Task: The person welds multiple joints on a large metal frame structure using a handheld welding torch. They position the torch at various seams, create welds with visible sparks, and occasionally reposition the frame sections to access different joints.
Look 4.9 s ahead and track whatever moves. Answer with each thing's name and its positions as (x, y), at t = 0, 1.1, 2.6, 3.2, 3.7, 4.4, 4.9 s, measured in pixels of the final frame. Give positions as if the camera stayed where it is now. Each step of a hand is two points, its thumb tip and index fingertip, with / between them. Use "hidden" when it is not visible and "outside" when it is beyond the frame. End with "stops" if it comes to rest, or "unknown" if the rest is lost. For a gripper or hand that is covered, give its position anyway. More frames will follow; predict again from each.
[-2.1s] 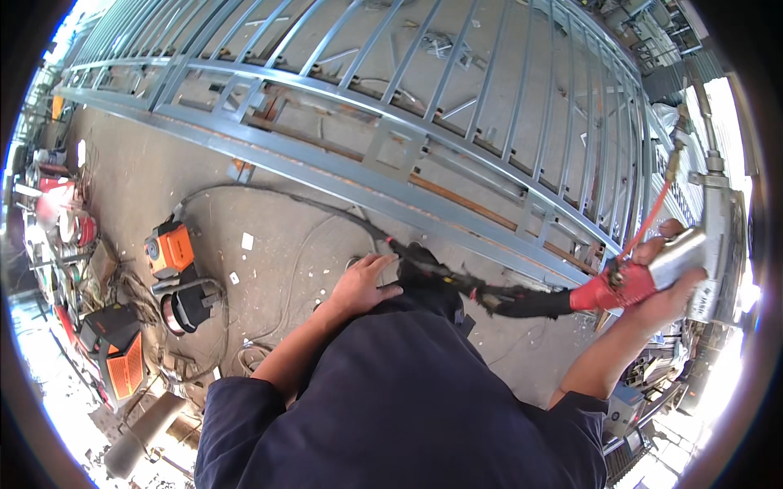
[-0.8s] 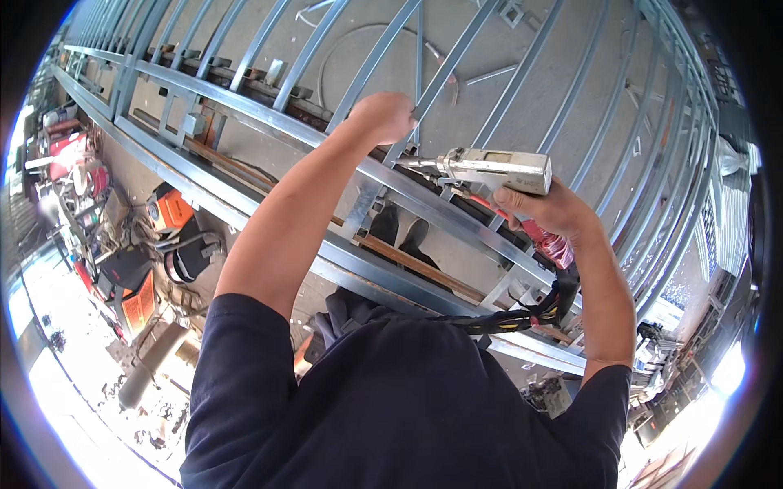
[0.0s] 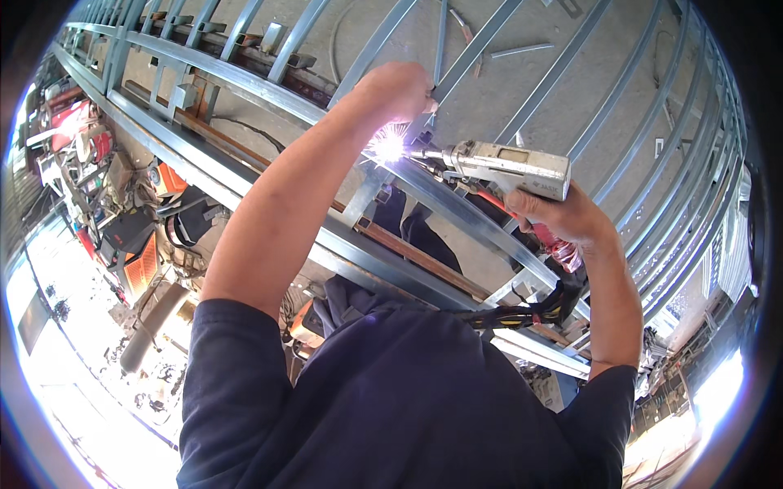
silver welding torch with red grip: (516, 171) (520, 179) (557, 220) (558, 223) (559, 225) (599, 255) (590, 305)
black wrapped torch cable: (508, 317) (503, 322) (529, 334) (529, 335) (529, 335) (524, 353) (479, 390)
left hand: (430, 110)/(422, 92) (433, 104)/(423, 94) (485, 141)/(481, 114) (479, 140)/(474, 112) (485, 138)/(473, 120) (352, 114)/(327, 89) (361, 180)/(312, 143)
right hand: (507, 197)/(498, 178) (507, 208)/(503, 179) (549, 249)/(540, 219) (548, 252)/(540, 221) (551, 254)/(542, 227) (581, 292)/(582, 256) (548, 343)/(563, 310)

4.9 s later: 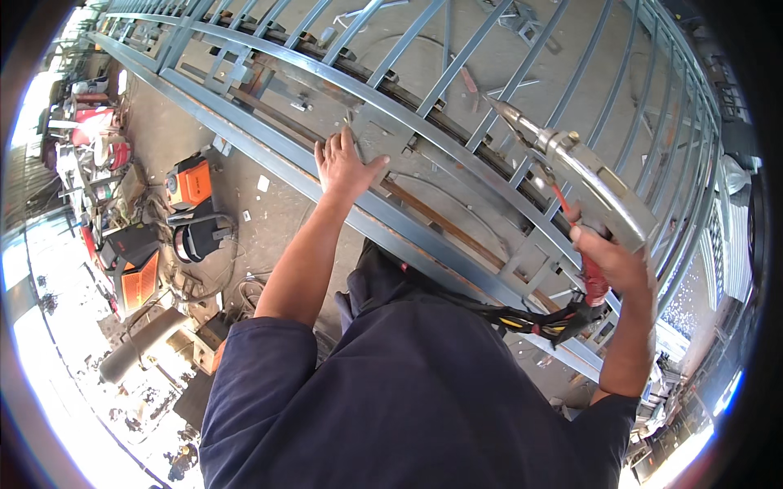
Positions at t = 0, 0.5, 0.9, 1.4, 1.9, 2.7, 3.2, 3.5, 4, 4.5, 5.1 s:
silver welding torch with red grip: (596, 186) (411, 180) (390, 168) (388, 169) (384, 169) (417, 212) (421, 204) (420, 205) (424, 206) (433, 214) (426, 166)
black wrapped torch cable: (520, 320) (424, 291) (401, 278) (401, 276) (398, 272) (410, 281) (414, 278) (414, 278) (415, 278) (421, 289) (459, 291)
left hand: (384, 159)/(344, 126) (394, 162)/(354, 129) (395, 162)/(358, 129) (392, 163)/(359, 129) (386, 160)/(358, 128) (398, 162)/(359, 130) (396, 162)/(357, 129) (398, 162)/(356, 128) (398, 163)/(356, 127) (394, 161)/(353, 125) (262, 156)/(276, 162)
right hand: (575, 234)/(576, 207) (408, 208)/(418, 154) (393, 196)/(399, 143) (392, 191)/(397, 145) (395, 201)/(393, 141) (421, 240)/(427, 185) (421, 234)/(432, 181) (419, 232)/(431, 179) (421, 236)/(435, 180) (425, 242)/(446, 188) (428, 202)/(420, 173)

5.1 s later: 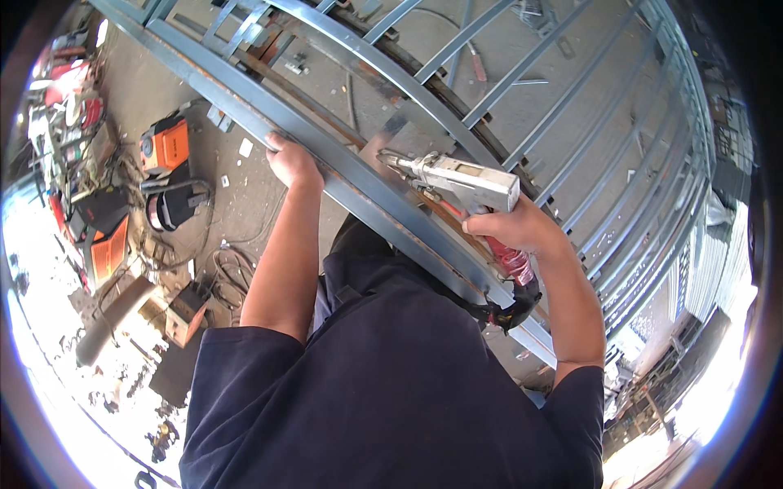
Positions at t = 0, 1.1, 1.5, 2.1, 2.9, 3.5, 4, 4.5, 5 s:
silver welding torch with red grip: (471, 186) (455, 169) (458, 171) (482, 184) (492, 208) (493, 209) (497, 211) (580, 265) (613, 425)
black wrapped torch cable: (489, 314) (506, 298) (507, 299) (514, 307) (525, 316) (526, 317) (526, 318) (483, 338) (470, 361)
left hand: (268, 133)/(281, 139) (264, 135)/(276, 151) (264, 134)/(277, 150) (264, 134)/(274, 151) (262, 133)/(272, 149) (261, 134)/(273, 148) (263, 132)/(273, 149) (266, 124)/(279, 137) (415, 288)/(431, 269)
right hand: (472, 226)/(460, 189) (449, 207)/(440, 189) (452, 210)/(448, 200) (474, 226)/(466, 211) (490, 246)/(476, 222) (491, 245)/(477, 220) (491, 249)/(480, 221) (549, 301)/(550, 277) (602, 423)/(610, 406)

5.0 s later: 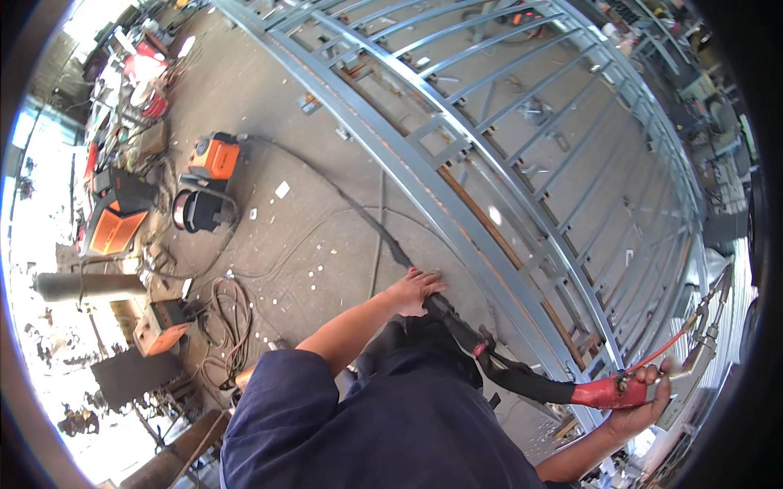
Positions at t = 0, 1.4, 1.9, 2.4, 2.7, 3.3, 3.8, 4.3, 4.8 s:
silver welding torch with red grip: (679, 373) hidden hidden (640, 220) (602, 219) (587, 220) stops
black wrapped torch cable: (489, 361) (558, 448) (611, 413) (642, 303) (629, 290) (621, 280) stops
left hand: (425, 307)/(444, 285) (520, 424)/(516, 407) (531, 354)/(530, 345) (519, 209)/(513, 209) (547, 180)/(538, 177) (543, 186)/(530, 183) stops

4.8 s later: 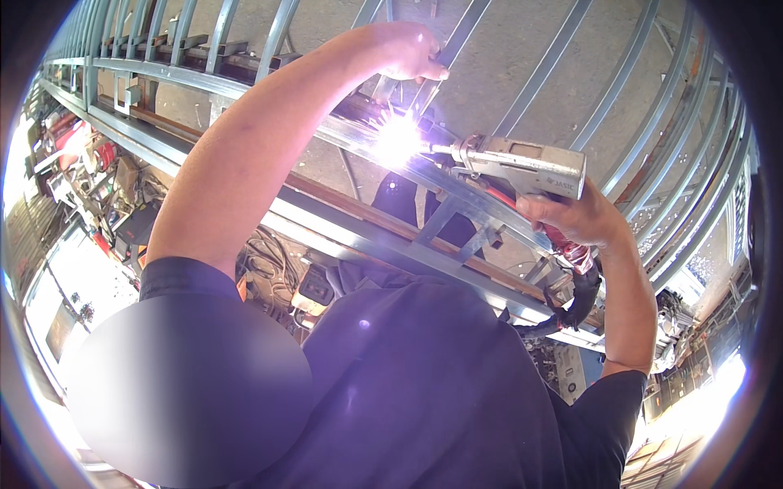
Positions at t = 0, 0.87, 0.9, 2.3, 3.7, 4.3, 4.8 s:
silver welding torch with red grip: (529, 167) (587, 207) (586, 208) (570, 206) (603, 239) (595, 235) (596, 235)
black wrapped torch cable: (541, 329) (555, 338) (556, 339) (554, 339) (563, 346) stops
left hand: (445, 76)/(427, 66) (498, 94)/(478, 81) (502, 109)/(484, 95) (499, 114)/(489, 91) (544, 156)/(534, 138) (536, 153)/(521, 125) (537, 155)/(522, 123)
right hand: (518, 205)/(512, 170) (576, 240)/(572, 213) (578, 243)/(573, 215) (561, 241)/(555, 212) (592, 272)/(591, 244) (586, 267)/(585, 234) (588, 269)/(584, 238)

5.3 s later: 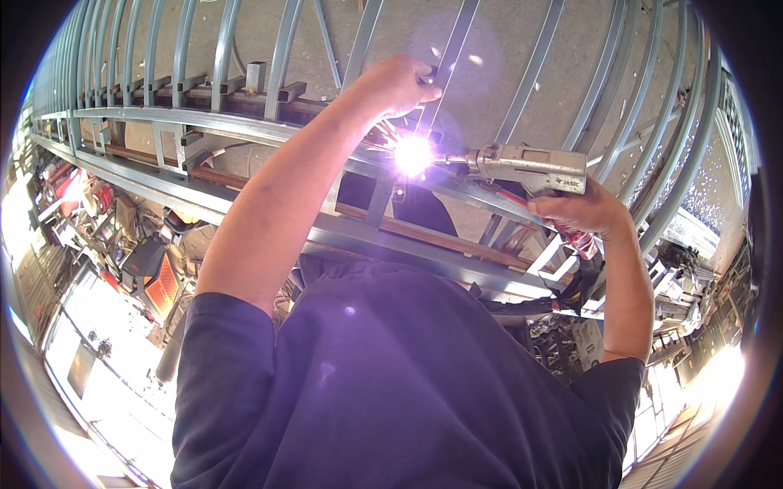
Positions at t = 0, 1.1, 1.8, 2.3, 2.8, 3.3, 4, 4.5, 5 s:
silver welding torch with red grip: (536, 169) (566, 232) (406, 276) (384, 244) (384, 235) (379, 235) (383, 233) (388, 239) (426, 262)
black wrapped torch cable: (524, 307) (510, 354) (397, 315) (385, 301) (383, 296) (380, 297) (379, 295) (380, 296) (389, 298)
left hand: (438, 97)/(422, 73) (343, 184)/(307, 156) (379, 196)/(332, 161) (383, 197)/(333, 160) (383, 197)/(334, 159) (379, 196)/(337, 160) (379, 193)/(335, 161) (384, 195)/(336, 160) (385, 198)/(336, 161)
right hand: (530, 209)/(525, 176) (545, 277)/(551, 231) (410, 296)/(411, 252) (390, 265)/(385, 223) (391, 257)/(385, 216) (381, 253)/(381, 215) (386, 250)/(384, 212) (388, 260)/(390, 219) (427, 278)/(432, 244)

